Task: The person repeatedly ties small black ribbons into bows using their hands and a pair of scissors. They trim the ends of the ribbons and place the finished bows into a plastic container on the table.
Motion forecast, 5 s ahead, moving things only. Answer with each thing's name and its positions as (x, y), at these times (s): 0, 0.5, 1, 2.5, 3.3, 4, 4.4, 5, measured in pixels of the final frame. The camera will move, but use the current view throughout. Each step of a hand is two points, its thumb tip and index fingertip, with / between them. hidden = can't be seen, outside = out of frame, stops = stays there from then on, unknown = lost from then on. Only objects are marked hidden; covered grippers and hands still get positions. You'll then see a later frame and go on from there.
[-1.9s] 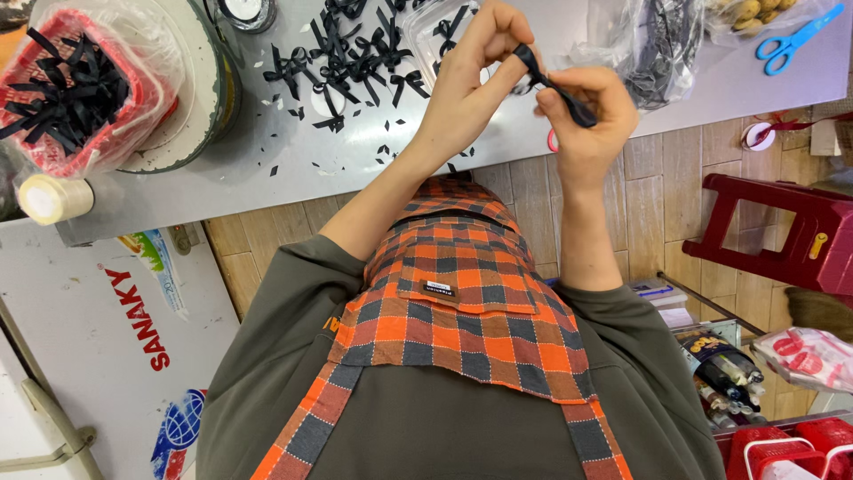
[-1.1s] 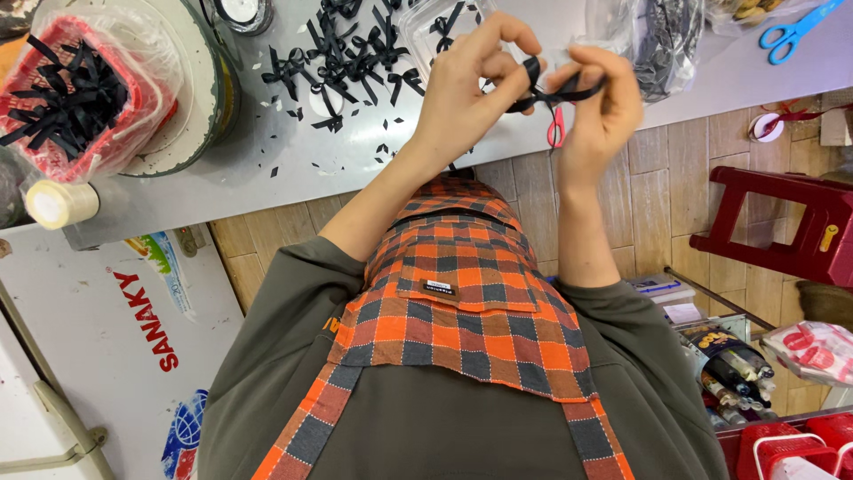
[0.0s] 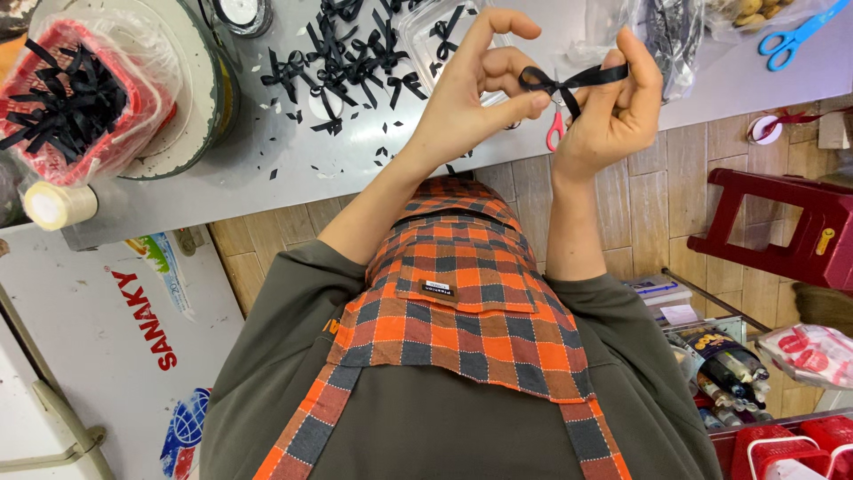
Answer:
black ribbon bow: (558, 85) (591, 81) (544, 102) (538, 94) (544, 113) (540, 102) (537, 96) (558, 118)
left hand: (542, 103)/(530, 35) (528, 114)/(523, 70) (526, 88)/(547, 71) (510, 78)/(502, 72) (525, 106)/(537, 79) (523, 83)/(509, 86) (509, 83)/(499, 79) (524, 134)/(501, 79)
right hand: (615, 63)/(624, 38) (613, 51)/(646, 43) (556, 89)/(577, 91) (566, 91)/(582, 94) (552, 96)/(570, 102) (559, 84)/(584, 78) (568, 88)/(583, 125) (578, 91)/(596, 118)

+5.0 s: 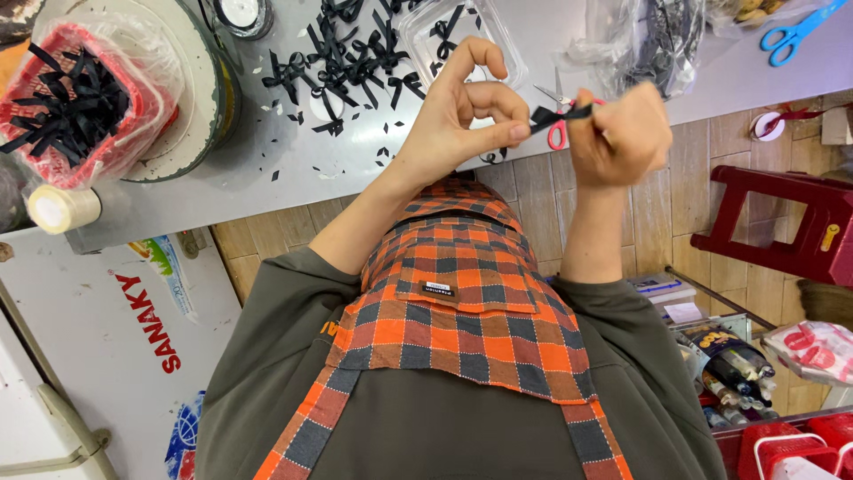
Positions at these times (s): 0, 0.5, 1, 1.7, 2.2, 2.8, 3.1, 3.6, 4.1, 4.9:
black ribbon bow: (556, 116) (542, 102) (538, 98) (525, 100) (534, 100) (540, 90) (518, 65) (506, 40) (502, 31) (482, 47)
pink-handled scissors: (562, 109) (562, 109) (562, 109) (562, 109) (562, 109) (562, 109) (563, 107) (566, 118) (519, 132) (538, 117)
left hand: (522, 133)/(498, 78) (505, 108)/(528, 77) (510, 89)/(516, 71) (492, 90)/(502, 59) (523, 112)/(522, 49) (515, 131)/(509, 90) (499, 99)/(496, 82) (492, 100)/(501, 57) (494, 104)/(502, 45) (469, 99)/(476, 38)
right hand: (576, 89)/(594, 116) (561, 88)/(580, 90) (556, 89)/(577, 89) (545, 98)/(583, 83) (541, 104)/(547, 93) (554, 95)/(567, 88) (554, 126)/(570, 93) (565, 137)/(572, 118) (534, 171)/(523, 130) (539, 149)/(536, 113)

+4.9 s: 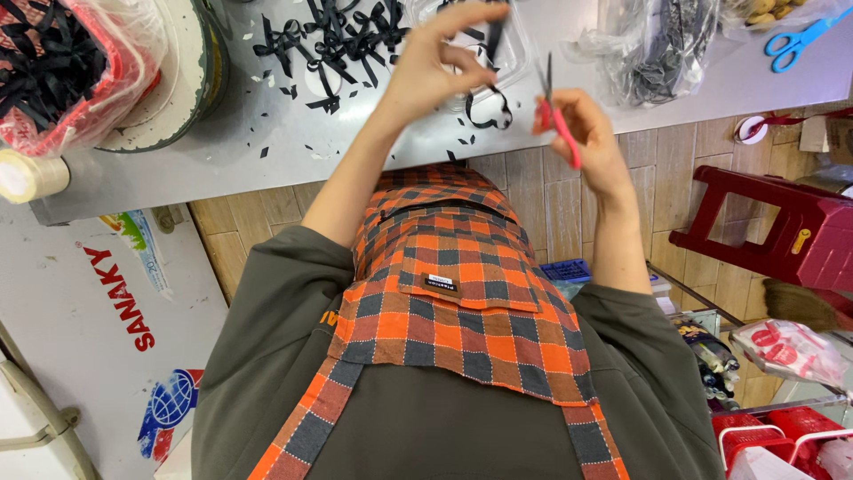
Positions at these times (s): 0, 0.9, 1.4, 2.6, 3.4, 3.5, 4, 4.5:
black ribbon bow: hidden (526, 39) (557, 36) (555, 96) (553, 73) (554, 67) (545, 76) (551, 83)
pink-handled scissors: (553, 109) (585, 93) stops
left hand: (478, 84)/(490, 19) (496, 12)/outside (521, 42)/(513, 47) (509, 96)/(510, 94) (525, 94)/(537, 81) (537, 89)/(549, 73) (530, 96)/(543, 67) (534, 94)/(562, 67)
right hand: (547, 142)/(545, 104) (521, 57)/(520, 56) (596, 30)/(593, 8) (623, 90)/(605, 89) (571, 75)/(561, 75) (571, 70)/(560, 68) (547, 77)/(542, 74) (560, 90)/(546, 74)

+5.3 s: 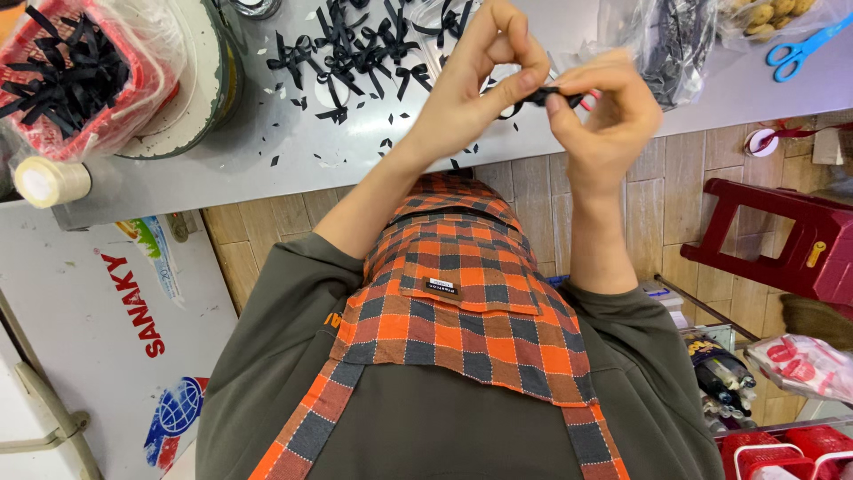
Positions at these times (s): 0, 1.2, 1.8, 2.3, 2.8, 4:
left hand: (541, 80)/(519, 58) (546, 95)/(535, 33) (536, 85)/(532, 37) (543, 103)/(545, 63) (539, 107)/(542, 65) (533, 67)/(533, 47)
right hand: (551, 97)/(571, 86) (610, 82)/(619, 80) (545, 92)/(557, 79) (560, 98)/(567, 84) (548, 106)/(566, 94) (563, 120)/(585, 89)

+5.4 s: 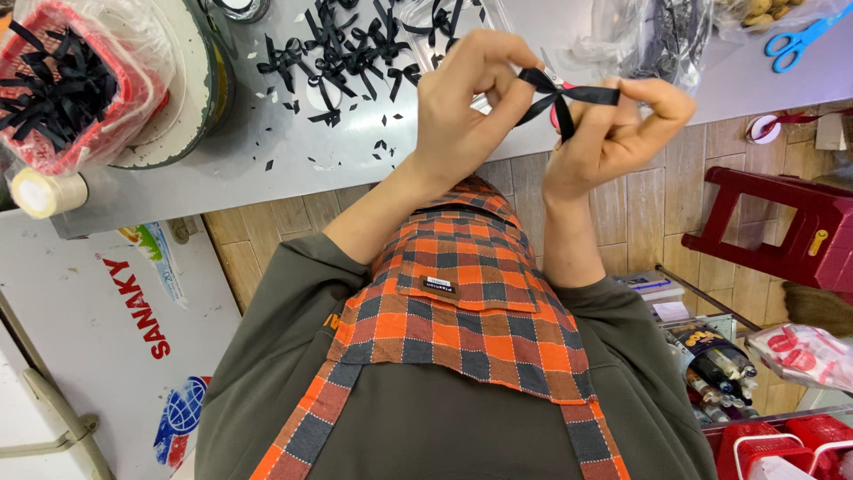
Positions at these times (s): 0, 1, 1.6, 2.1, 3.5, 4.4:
black ribbon bow: (558, 92) (595, 110) (557, 111) (561, 112) (536, 94) (538, 41)
left hand: (528, 82)/(529, 46) (523, 124)/(504, 79) (533, 100)/(549, 81) (537, 86)/(529, 73) (507, 68)/(497, 54) (517, 86)/(497, 49)
right hand: (609, 93)/(632, 95) (631, 94)/(665, 114) (579, 103)/(613, 107) (582, 89)/(599, 89) (562, 132)/(580, 67) (558, 92)/(576, 65)

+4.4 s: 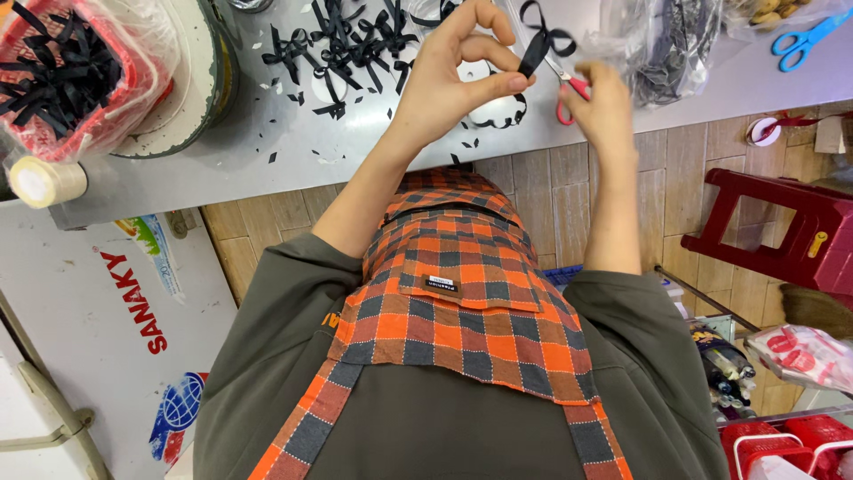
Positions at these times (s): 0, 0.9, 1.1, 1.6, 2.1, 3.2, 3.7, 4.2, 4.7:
black ribbon bow: (544, 37) (524, 14) (523, 20) (543, 42) (457, 37) (308, 79) hidden hidden hidden
pink-handled scissors: (566, 83) (560, 106) (603, 94) (544, 134) (552, 83) (423, 159) stops
bunch of black ribbon bows: (350, 43) (350, 43) (350, 43) (350, 43) (350, 43) (418, 41) outside hidden hidden
left hand: (522, 83)/(502, 45) (513, 72)/(522, 39) (511, 76)/(524, 40) (521, 109)/(543, 60) (463, 59)/(468, 32) (311, 117)/(308, 95) (220, 52)/(205, 33) (243, 83)/(233, 17) (154, 122)/(118, 54)
right hand: (560, 91)/(579, 64) (567, 120)/(575, 104) (581, 109)/(592, 88) (540, 175)/(529, 141) (547, 118)/(573, 71) (475, 75)/(474, 50) (385, 22)/(360, 2) (332, 12)/outside (410, 22)/outside

